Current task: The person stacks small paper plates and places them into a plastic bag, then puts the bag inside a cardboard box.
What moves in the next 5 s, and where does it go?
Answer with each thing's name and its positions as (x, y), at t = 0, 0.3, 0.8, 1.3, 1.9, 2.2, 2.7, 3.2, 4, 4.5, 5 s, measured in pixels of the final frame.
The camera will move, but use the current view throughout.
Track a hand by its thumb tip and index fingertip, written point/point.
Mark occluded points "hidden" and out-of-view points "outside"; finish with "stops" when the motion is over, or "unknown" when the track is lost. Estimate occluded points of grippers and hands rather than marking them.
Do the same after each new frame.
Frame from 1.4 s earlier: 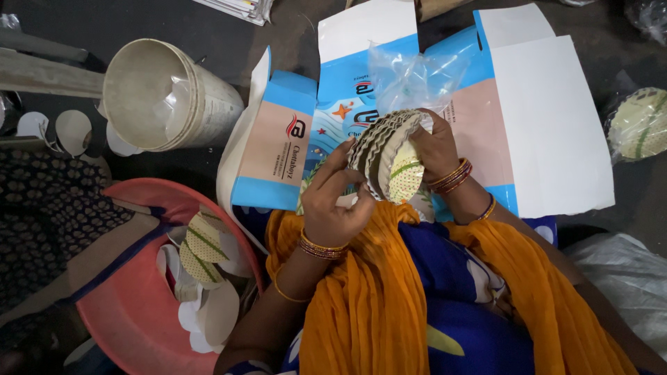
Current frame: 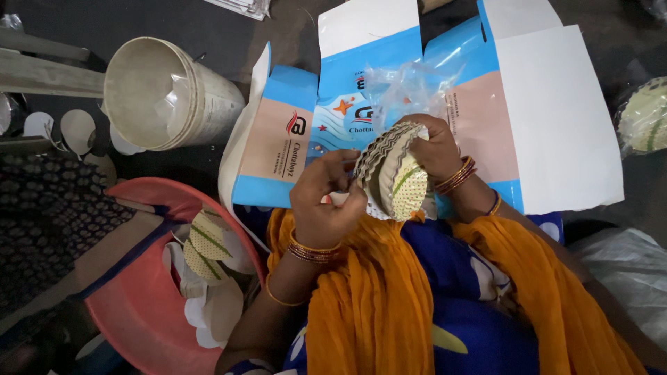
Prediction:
stack of small paper plates: (394, 170) (396, 169) (398, 169) (401, 169) (398, 165) (398, 163) (397, 160) (402, 161) stops
clear plastic bag: (411, 92) (418, 83) (416, 83) (409, 85) (413, 85) (419, 81) (418, 81) (398, 88) (391, 101) (396, 98) (398, 96)
left hand: (358, 184)/(352, 160) (361, 182)/(352, 156) (364, 192)/(372, 184) (378, 201)/(374, 187) (389, 202)/(374, 179) (387, 201)/(371, 176) (375, 192)/(372, 172) (379, 192)/(371, 158) (394, 198)/(380, 151) (388, 196)/(379, 148) (386, 196)/(377, 151)
right hand: (405, 139)/(398, 127) (405, 140)/(401, 132) (410, 141)/(403, 127) (407, 140)/(402, 125) (408, 135)/(404, 123) (411, 133)/(405, 121) (410, 127)/(406, 118) (412, 132)/(406, 114) (415, 136)/(401, 127) stops

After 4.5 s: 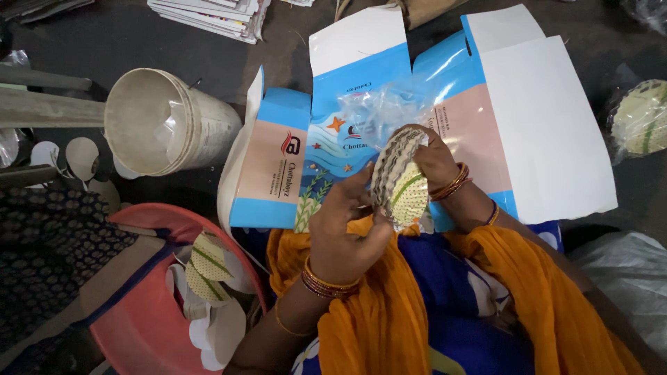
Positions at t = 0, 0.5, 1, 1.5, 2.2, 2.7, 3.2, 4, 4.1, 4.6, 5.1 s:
stack of small paper plates: (400, 179) (399, 178) (397, 180) (400, 184) (399, 187) (392, 188) stops
left hand: (383, 211)/(370, 165) (380, 211)/(368, 168) (375, 213)/(369, 169) (386, 212)/(367, 191) (380, 208)/(360, 190) (371, 200)/(348, 192) (370, 200)/(348, 191) (371, 200)/(348, 190) (372, 200)/(348, 190) (371, 200)/(349, 190) (367, 205)/(352, 175)
right hand: (409, 149)/(398, 134) (408, 148)/(396, 136) (402, 152)/(391, 146) (397, 151)/(386, 147) (390, 150)/(374, 153) (381, 161)/(368, 162) (380, 161)/(369, 168) (379, 161)/(368, 165) (381, 161)/(367, 164) (380, 159)/(368, 163) (388, 152)/(377, 147)

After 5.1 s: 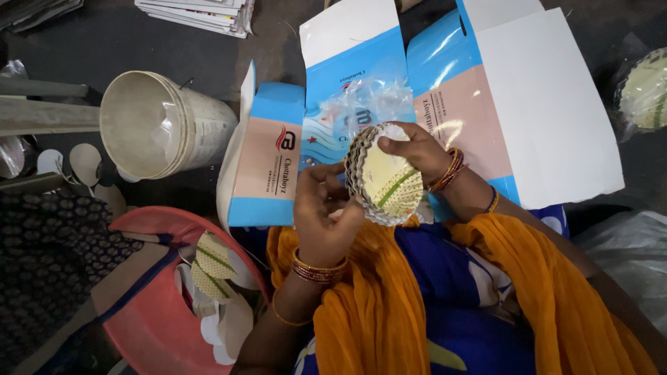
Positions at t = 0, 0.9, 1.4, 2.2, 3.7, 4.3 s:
stack of small paper plates: (384, 174) (385, 175) (386, 175) (379, 168) (369, 165) (369, 168)
clear plastic bag: (368, 103) (371, 102) (371, 103) (373, 95) (384, 83) (385, 83)
left hand: (356, 197)/(339, 168) (356, 198)/(341, 169) (357, 198)/(342, 171) (339, 190)/(338, 172) (346, 180)/(330, 180) (345, 181)/(329, 188)

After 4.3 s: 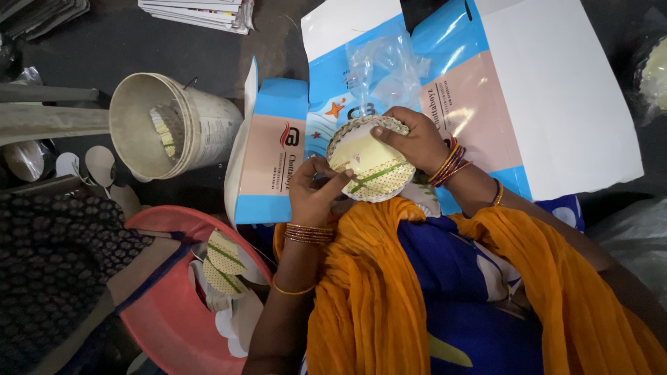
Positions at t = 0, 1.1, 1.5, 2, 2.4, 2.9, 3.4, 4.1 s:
stack of small paper plates: (371, 158) (375, 154) (370, 152) (360, 137) (390, 153) (425, 172) (448, 145) (371, 114)
clear plastic bag: (387, 71) (385, 75) (389, 69) (387, 49) (398, 126) (377, 137) (351, 114) (404, 97)
left hand: (347, 172)/(331, 179) (344, 192)/(343, 168) (344, 187)/(333, 167) (338, 161)/(314, 125) (331, 196)/(317, 169) (311, 159)/(324, 158) (297, 155)/(273, 102) (379, 170)/(393, 157)
right hand: (374, 131)/(376, 131) (384, 122)/(379, 122) (378, 120)/(377, 120) (380, 110)/(380, 100) (395, 124)/(399, 118) (419, 153)/(416, 142) (450, 111)/(452, 107) (445, 81)/(445, 58)

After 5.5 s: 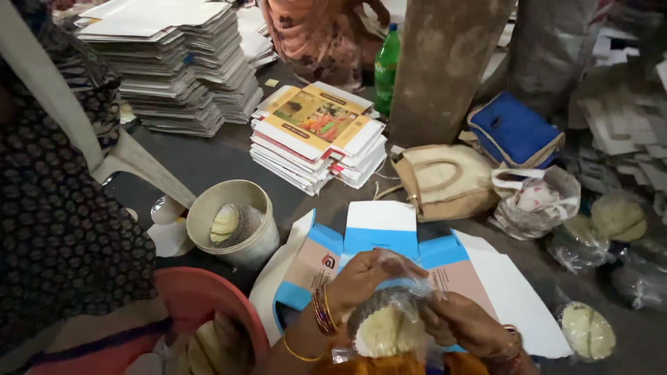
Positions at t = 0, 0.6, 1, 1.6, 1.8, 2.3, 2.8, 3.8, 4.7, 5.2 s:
stack of small paper plates: (388, 327) hidden hidden (396, 310) (397, 306) (405, 316) (402, 319) (407, 287) (395, 308) (385, 301)
clear plastic bag: (392, 310) (431, 285) (408, 294) (399, 302) (396, 308) (406, 312) (402, 313) (409, 291) (397, 310) (385, 299)
left hand: (399, 263)/(416, 274) (426, 317)/(427, 317) (411, 292)/(415, 307) (400, 314)/(396, 286) (390, 314)/(391, 294) (404, 300)/(407, 288) (396, 307)/(398, 287) (410, 318)/(411, 306) (399, 325)/(401, 306) (362, 270)/(358, 266)
right hand: (431, 297)/(436, 324) (440, 276)/(421, 283) (413, 306)/(403, 288) (410, 298)/(406, 306) (405, 317)/(407, 326) (417, 285)/(409, 299) (415, 295)/(409, 306) (418, 295)/(413, 303) (416, 322)/(406, 310) (404, 323)/(406, 320)

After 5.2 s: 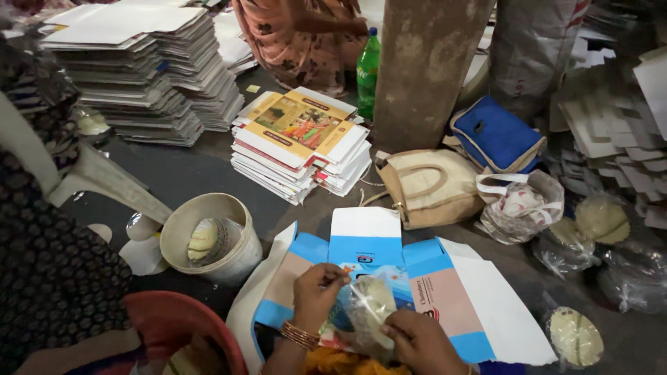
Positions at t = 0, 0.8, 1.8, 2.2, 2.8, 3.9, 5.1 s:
stack of small paper plates: (370, 309) (390, 341) (401, 351) (396, 346) (390, 327) (452, 263) (660, 361)
clear plastic bag: (370, 307) (389, 334) (401, 344) (395, 337) (392, 323) (456, 260) (658, 358)
left hand: (346, 279)/(342, 275) (387, 304)/(380, 304) (387, 332)/(393, 324) (387, 321)/(376, 302) (397, 321)/(398, 309) (424, 326)/(436, 317) outside/(524, 358)
right hand: (390, 331)/(392, 327) (396, 316)/(394, 328) (403, 333)/(405, 323) (401, 323)/(405, 319) (413, 310)/(407, 324) (504, 241)/(502, 237) (601, 326)/(617, 333)

